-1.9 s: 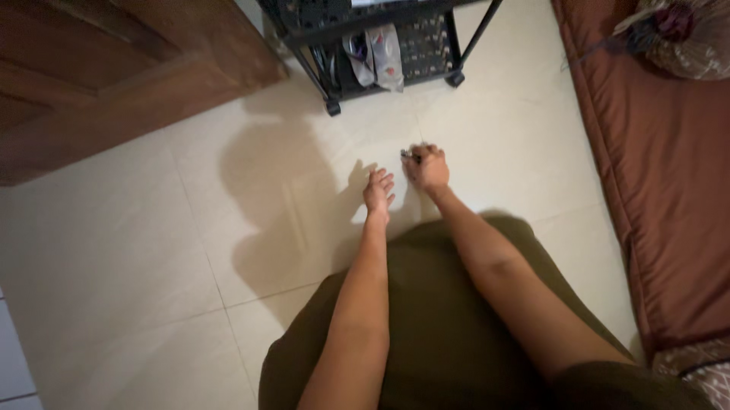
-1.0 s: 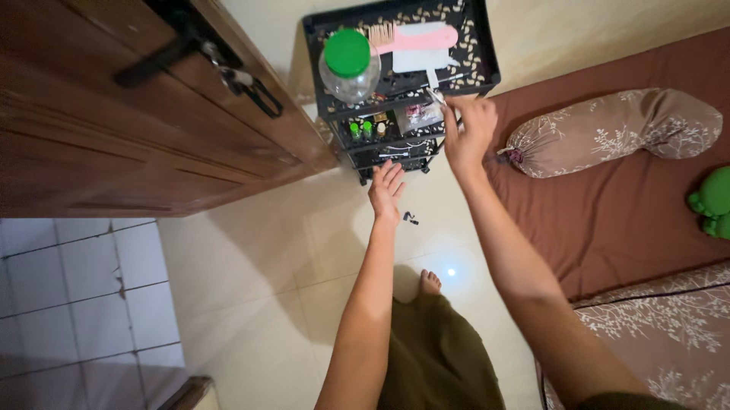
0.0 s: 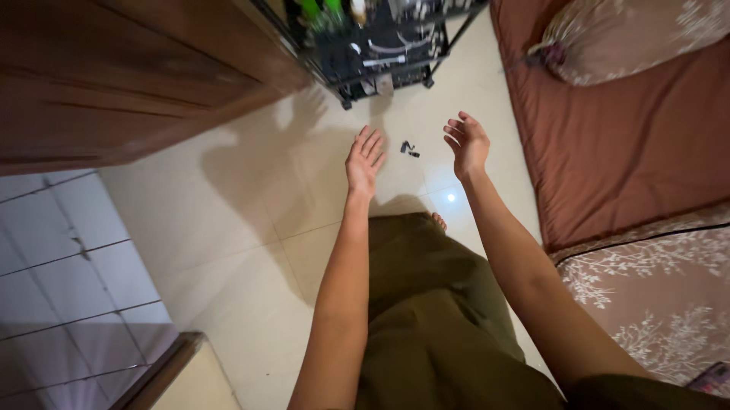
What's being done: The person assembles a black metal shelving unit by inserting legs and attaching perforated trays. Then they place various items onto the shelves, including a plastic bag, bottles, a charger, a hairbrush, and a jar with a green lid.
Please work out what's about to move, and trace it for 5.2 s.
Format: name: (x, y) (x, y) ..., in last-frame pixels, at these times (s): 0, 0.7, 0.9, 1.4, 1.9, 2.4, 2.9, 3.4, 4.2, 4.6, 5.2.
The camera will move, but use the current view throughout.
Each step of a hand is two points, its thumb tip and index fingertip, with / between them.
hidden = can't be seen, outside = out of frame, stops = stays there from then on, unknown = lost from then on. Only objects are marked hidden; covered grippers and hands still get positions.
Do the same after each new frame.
small black plastic hook: (414, 154) (431, 159) (430, 162) (441, 127) (503, 14) outside outside outside hidden hidden hidden
small black plastic hook: (407, 145) (407, 145) (407, 145) (407, 145) (407, 145) (407, 145) (407, 145) (407, 145) (407, 145) (407, 145) (435, 131)
small black plastic hook: (403, 149) (403, 149) (403, 149) (403, 149) (403, 149) (403, 149) (403, 149) (403, 149) (403, 149) (403, 149) (423, 130)
left hand: (356, 138)/(367, 126) (387, 145)/(393, 138) (384, 144)/(390, 138) (394, 93)/(405, 89) (404, 8)/(425, 11) outside outside outside (393, 94)/(409, 89) (389, 136)/(398, 133) (426, 140)/(428, 137)
right hand: (468, 120)/(459, 115) (426, 162)/(435, 153) (429, 162)/(432, 157) (439, 125)/(442, 121) (514, 6)/outside outside outside outside (448, 108)/(444, 104) (432, 144)/(435, 137) (438, 141)/(446, 141)

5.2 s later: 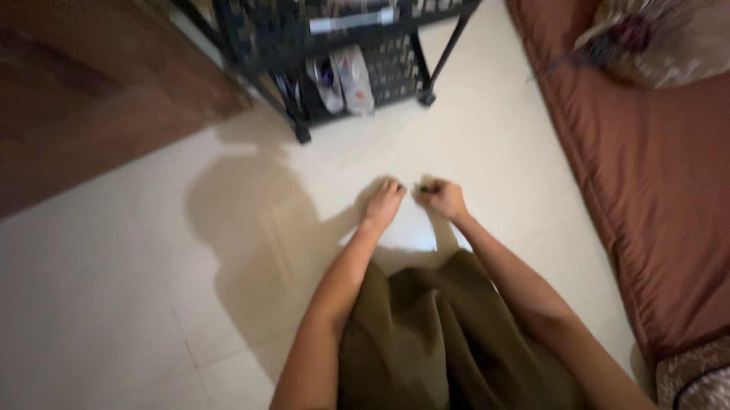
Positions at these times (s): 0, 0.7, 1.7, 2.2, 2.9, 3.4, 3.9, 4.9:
small black plastic hook: (425, 189) (437, 81) hidden hidden hidden hidden hidden hidden
small black plastic hook: (400, 187) (148, 42) hidden hidden hidden hidden hidden hidden
left hand: (400, 195)/(403, 191) (352, 64)/(364, 44) unknown
right hand: (419, 196)/(430, 195) (424, 90)/(424, 79) unknown

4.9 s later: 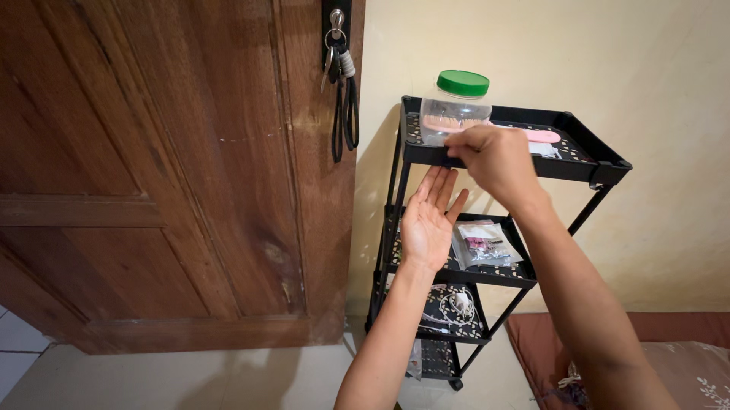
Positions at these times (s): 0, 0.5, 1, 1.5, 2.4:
black four-tier shelving cart: (465, 251) (465, 251) (450, 234) stops
left hand: (419, 188)/(437, 165) (390, 223)/(399, 195) (383, 262)/(376, 246) (387, 273)/(376, 253) (324, 317)/(348, 301)
right hand: (456, 148)/(450, 138) (533, 158)/(537, 140) (506, 287)/(512, 277) (506, 281)/(513, 270) (584, 329)/(551, 325)

